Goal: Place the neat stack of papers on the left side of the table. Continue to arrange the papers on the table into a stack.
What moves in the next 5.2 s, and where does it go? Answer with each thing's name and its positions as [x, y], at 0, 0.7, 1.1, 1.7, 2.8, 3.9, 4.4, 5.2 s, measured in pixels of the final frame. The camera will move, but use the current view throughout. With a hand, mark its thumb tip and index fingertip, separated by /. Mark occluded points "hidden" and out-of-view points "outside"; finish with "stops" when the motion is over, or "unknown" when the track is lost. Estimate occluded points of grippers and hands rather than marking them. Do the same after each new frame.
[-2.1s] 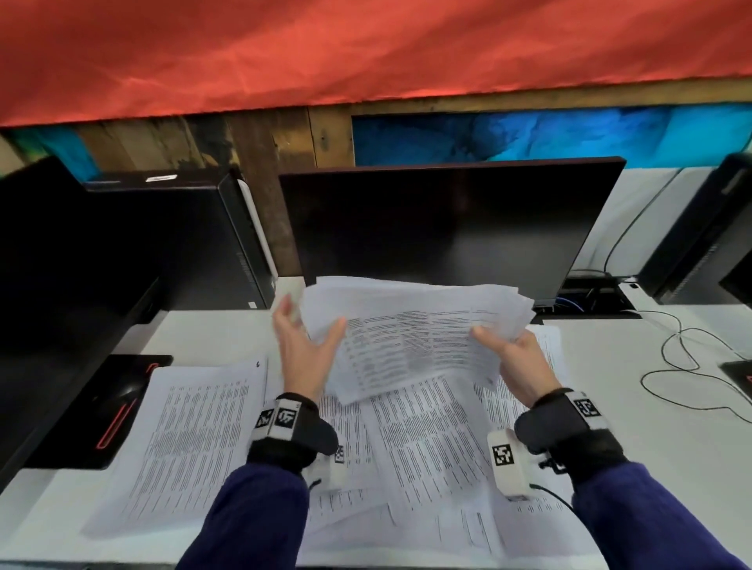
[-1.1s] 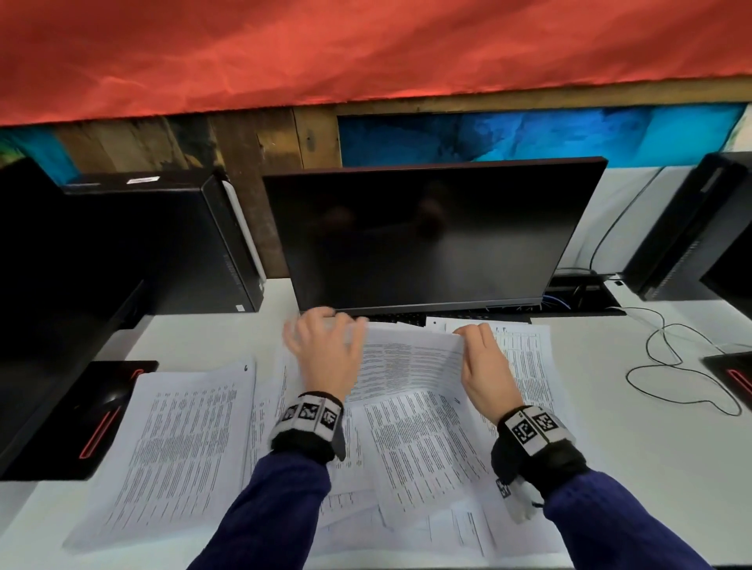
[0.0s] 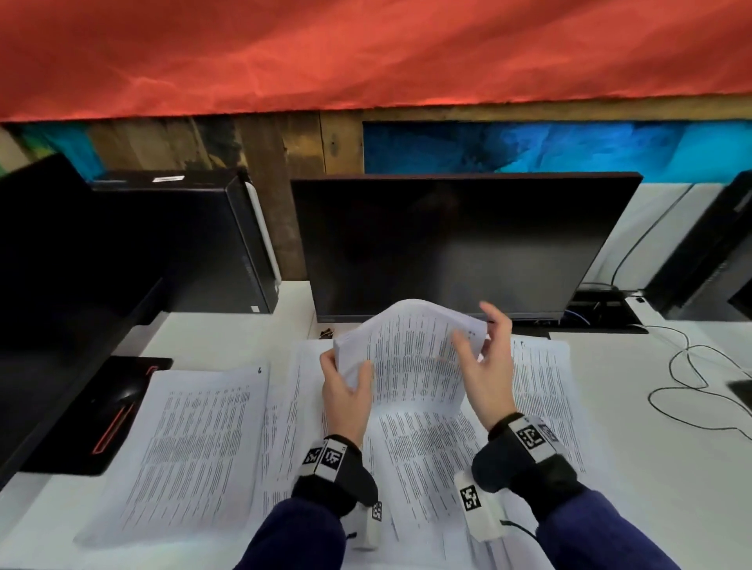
stack of printed papers: [411, 355] [412, 355] [401, 362] [208, 439] [193, 447] stops
stack of printed papers headed Task List: [429, 456] [429, 456] [429, 456] [404, 438] [355, 433] [478, 445] [503, 426] [470, 432]
left hand: [366, 361]/[347, 351] [359, 373]/[352, 358] [342, 396]/[330, 380] [133, 478]/[140, 462] [311, 438]/[312, 415] [418, 419]/[407, 419] [447, 427]/[451, 412] [417, 410]/[409, 385]
right hand: [457, 331]/[476, 304] [471, 326]/[486, 290] [446, 362]/[448, 343] [423, 436]/[429, 424] [422, 442]/[422, 429] [515, 437]/[531, 433] [520, 442]/[523, 441] [541, 441]/[546, 430]

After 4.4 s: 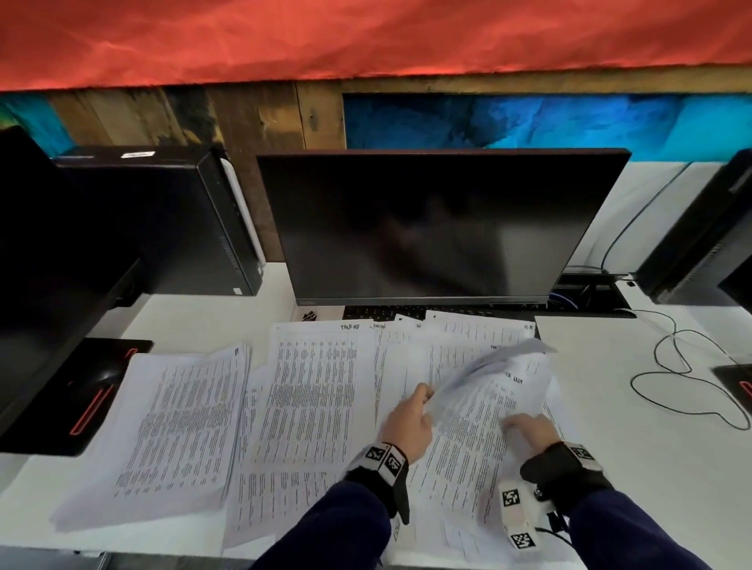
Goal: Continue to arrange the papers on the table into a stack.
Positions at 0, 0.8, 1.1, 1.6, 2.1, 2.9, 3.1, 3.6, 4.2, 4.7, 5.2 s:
stack of printed papers headed Task List: [476, 411] [439, 418] [376, 390] [350, 310] [352, 354] [335, 338] [343, 345] [361, 324] [360, 361] [364, 362] [384, 337]
left hand: [424, 411]/[429, 396] [394, 394]/[388, 369] [340, 375]/[338, 356] [312, 311]/[309, 288] [312, 323]/[312, 316] [301, 320]/[286, 309] [306, 326]/[299, 310] [315, 299]/[292, 276] [303, 323]/[292, 325] [303, 308]/[305, 309] [356, 308]/[362, 301]
right hand: [499, 426]/[503, 424] [519, 425]/[525, 414] [459, 402]/[481, 381] [410, 318]/[405, 301] [402, 327]/[402, 309] [400, 313]/[399, 311] [401, 323]/[414, 303] [429, 306]/[422, 297] [440, 351]/[455, 324] [435, 356]/[431, 342] [451, 352]/[502, 327]

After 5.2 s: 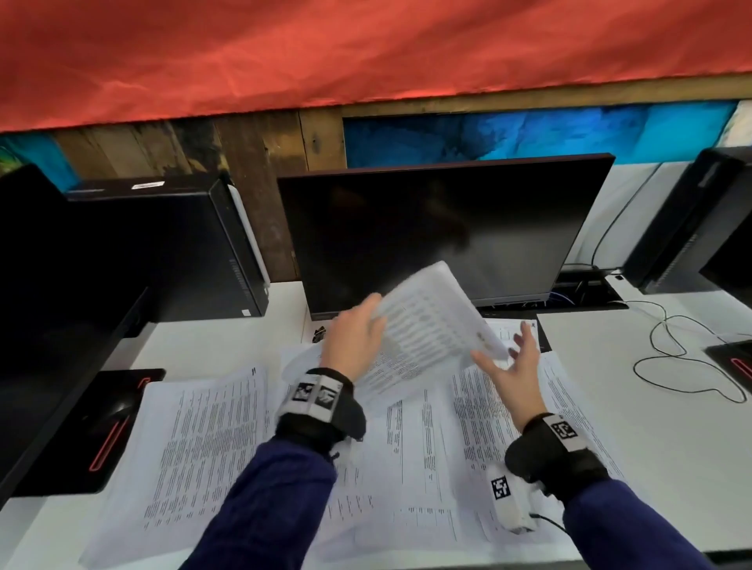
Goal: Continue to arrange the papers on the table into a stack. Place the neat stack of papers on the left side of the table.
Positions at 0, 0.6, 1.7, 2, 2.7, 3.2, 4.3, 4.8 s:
stack of printed papers headed Task List: [414, 338] [392, 353] [333, 359] [212, 415] [185, 457] stops
stack of printed papers headed Task List: hidden [287, 418] [287, 418] [287, 418] [286, 426] [314, 416] [465, 410] [465, 405]
left hand: [379, 315]/[384, 308] [353, 357]/[338, 346] [285, 405]/[275, 383] [162, 470]/[167, 451] [278, 417]/[273, 403] [306, 411]/[293, 406] [420, 417]/[418, 422] [405, 397]/[407, 384]
right hand: [471, 350]/[515, 323] [413, 355]/[424, 333] [412, 381]/[413, 373] [401, 433]/[404, 423] [406, 424]/[402, 421] [382, 443]/[373, 427] [525, 422]/[531, 409] [516, 431]/[515, 425]

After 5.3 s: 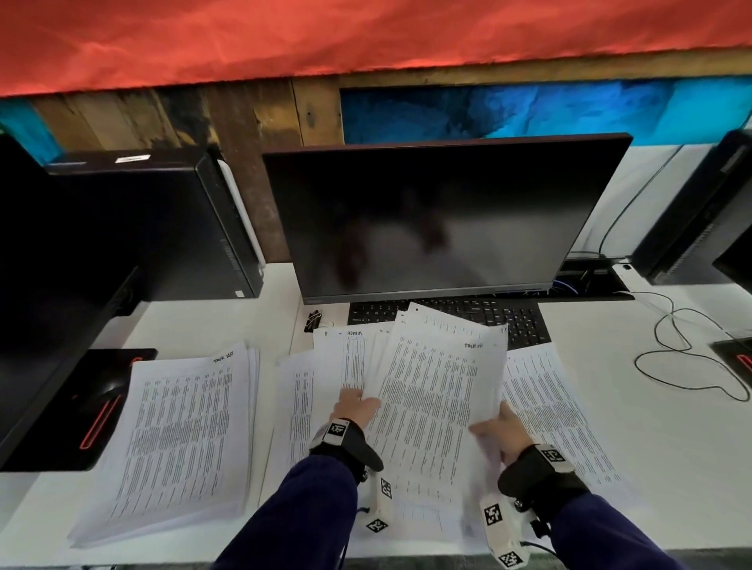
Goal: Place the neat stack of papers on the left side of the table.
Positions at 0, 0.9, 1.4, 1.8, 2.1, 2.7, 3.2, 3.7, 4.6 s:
stack of printed papers headed Task List: [432, 405] [547, 301] [421, 306] [394, 357] [397, 304] [388, 337] [392, 314] [387, 353] [399, 352]
left hand: [385, 406]/[365, 397] [365, 377]/[368, 392] [359, 318]/[335, 293] [344, 328]/[338, 308] [341, 308]/[337, 293] [348, 336]/[338, 322] [367, 290]/[371, 285] [331, 342]/[309, 323] [398, 317]/[382, 302]
right hand: [471, 431]/[477, 412] [576, 358]/[581, 339] [467, 344]/[467, 324] [439, 325]/[439, 310] [433, 296]/[436, 282] [431, 325]/[431, 319] [436, 298]/[435, 297] [434, 354]/[438, 331] [452, 341]/[446, 330]

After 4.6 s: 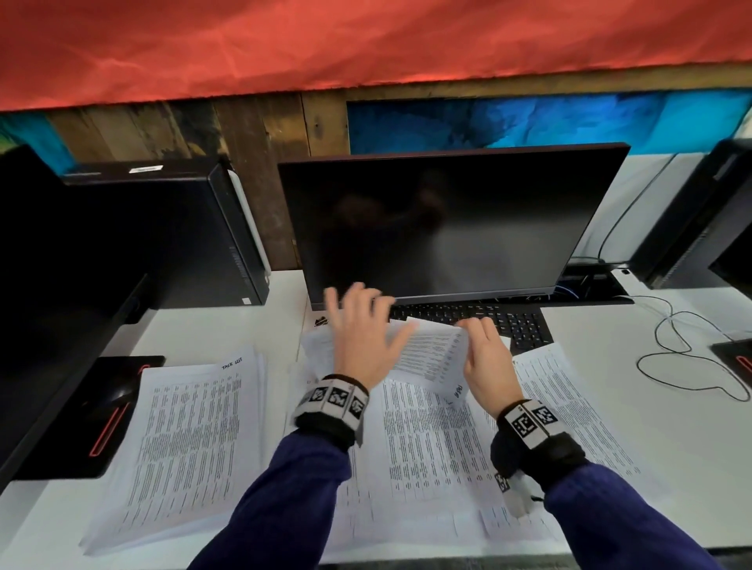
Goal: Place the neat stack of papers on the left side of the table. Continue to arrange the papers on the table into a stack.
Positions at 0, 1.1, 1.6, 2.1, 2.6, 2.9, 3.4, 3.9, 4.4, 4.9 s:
stack of printed papers headed Task List: [409, 355] [370, 346] [346, 350] [194, 433] [172, 450] stops
stack of printed papers headed Admin: [429, 433] [429, 433] [429, 433] [429, 433] [405, 428] [397, 427] [366, 416] [367, 430] [331, 426] [382, 435]
left hand: [408, 320]/[392, 306] [332, 371]/[322, 360] [306, 378]/[288, 359] [147, 476]/[146, 466] [307, 416]/[290, 408] [318, 421]/[302, 417] [330, 417]/[322, 401] [317, 412]/[308, 392] [287, 416]/[276, 386] [342, 427]/[345, 401]
right hand: [461, 343]/[455, 333] [402, 374]/[410, 356] [412, 382]/[424, 371] [405, 428]/[415, 408] [467, 438]/[500, 417] [448, 432]/[474, 424] [437, 431]/[434, 423] [458, 413]/[454, 418] [486, 423]/[491, 416] [431, 433]/[428, 423]

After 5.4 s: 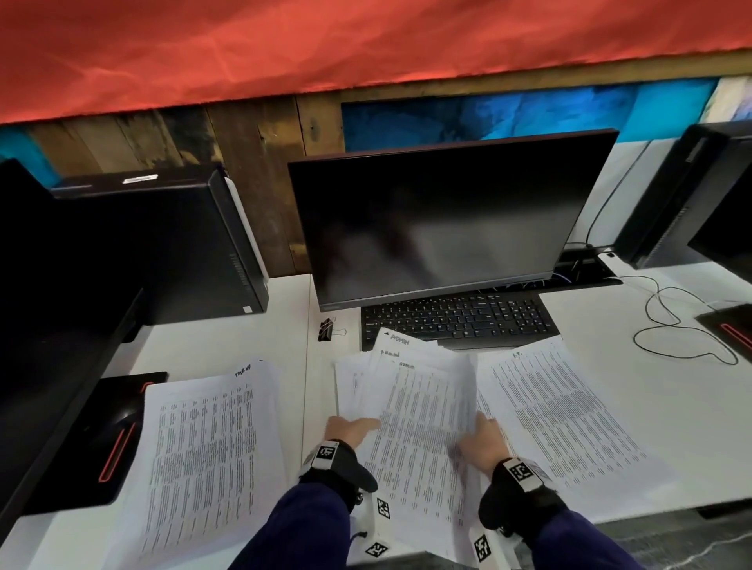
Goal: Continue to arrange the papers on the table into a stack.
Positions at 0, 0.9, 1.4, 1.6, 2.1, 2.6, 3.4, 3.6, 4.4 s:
stack of printed papers headed Admin: [421, 437] [307, 380] [369, 382] [427, 418] [466, 416] [480, 413] [481, 408] [485, 358] [443, 329]
left hand: [375, 426]/[346, 424] [240, 392]/[236, 376] [300, 402]/[289, 381] [361, 412]/[354, 398] [384, 403]/[360, 400] [407, 401]/[390, 397] [414, 402]/[409, 394] [404, 366]/[397, 345] [378, 330]/[360, 312]
right hand: [462, 441]/[466, 427] [470, 423]/[479, 408] [511, 394]/[511, 398] [557, 414]/[562, 419] [547, 421]/[570, 420] [546, 424]/[545, 429] [518, 419]/[511, 405] [525, 372]/[513, 351] [475, 322]/[491, 298]

